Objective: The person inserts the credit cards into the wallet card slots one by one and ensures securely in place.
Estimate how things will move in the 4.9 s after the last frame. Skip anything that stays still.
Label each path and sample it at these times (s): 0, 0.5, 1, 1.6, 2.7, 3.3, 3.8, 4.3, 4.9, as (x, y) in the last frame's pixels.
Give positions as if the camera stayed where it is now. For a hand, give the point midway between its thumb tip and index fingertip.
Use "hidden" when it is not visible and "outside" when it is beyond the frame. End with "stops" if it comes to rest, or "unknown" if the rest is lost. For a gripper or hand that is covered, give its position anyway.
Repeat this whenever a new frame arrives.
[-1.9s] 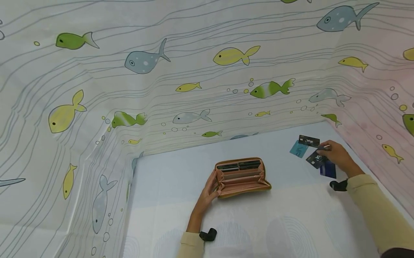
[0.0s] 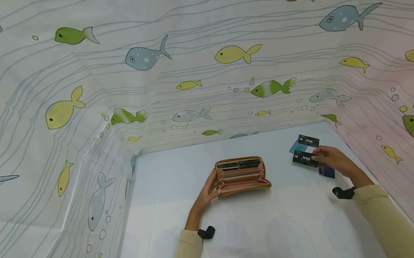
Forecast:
black VIP card: (306, 159) (281, 156) (266, 160) (249, 167) (235, 180) (232, 183) (232, 184) (232, 185) (231, 188)
right hand: (308, 158) (286, 156) (269, 159) (252, 166) (238, 180) (236, 183) (236, 184) (235, 185) (235, 190)

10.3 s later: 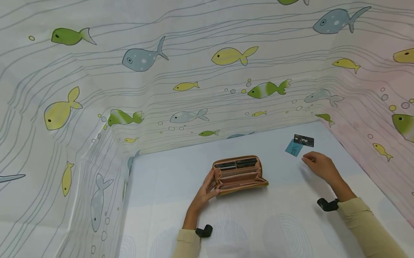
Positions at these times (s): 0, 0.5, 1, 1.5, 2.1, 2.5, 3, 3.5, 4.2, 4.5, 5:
dark blue card: (321, 166) (321, 166) (321, 166) (321, 165) (320, 163) (319, 162) (317, 161) (307, 156) (278, 155) (265, 160) (251, 171)
right hand: (300, 159) (324, 163) (325, 167) (324, 168) (324, 168) (325, 164) (324, 161) (311, 157) (284, 155) (270, 162) (257, 175)

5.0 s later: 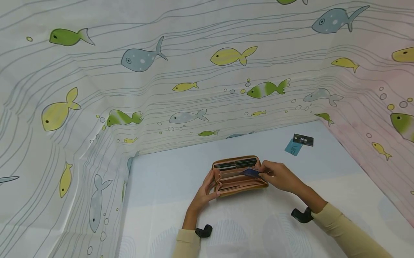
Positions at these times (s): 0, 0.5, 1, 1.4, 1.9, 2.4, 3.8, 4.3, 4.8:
dark blue card: (251, 173) (249, 180) (249, 182) (249, 183) (250, 180) (250, 178) (250, 182) stops
right hand: (257, 176) (254, 182) (254, 183) (254, 184) (254, 182) (254, 180) (254, 184) stops

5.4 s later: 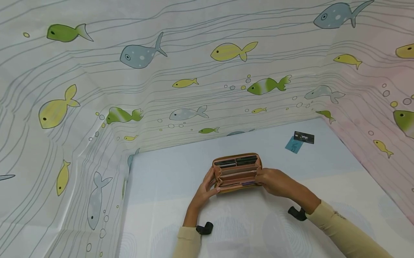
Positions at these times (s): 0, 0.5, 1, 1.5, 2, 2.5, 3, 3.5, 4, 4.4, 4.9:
right hand: (256, 186) (256, 185) (253, 185) (253, 184) (253, 183) (252, 183) (252, 183) (252, 183) (252, 183) (252, 183) (258, 174)

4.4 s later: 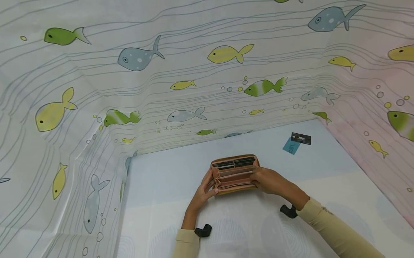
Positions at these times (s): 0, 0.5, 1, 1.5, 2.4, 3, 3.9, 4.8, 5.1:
black VIP card: (301, 138) (301, 138) (301, 138) (301, 138) (299, 139) (302, 143) (305, 147) stops
right hand: (250, 184) (255, 175) (287, 147) (298, 140) (298, 142) (303, 146) (307, 147) stops

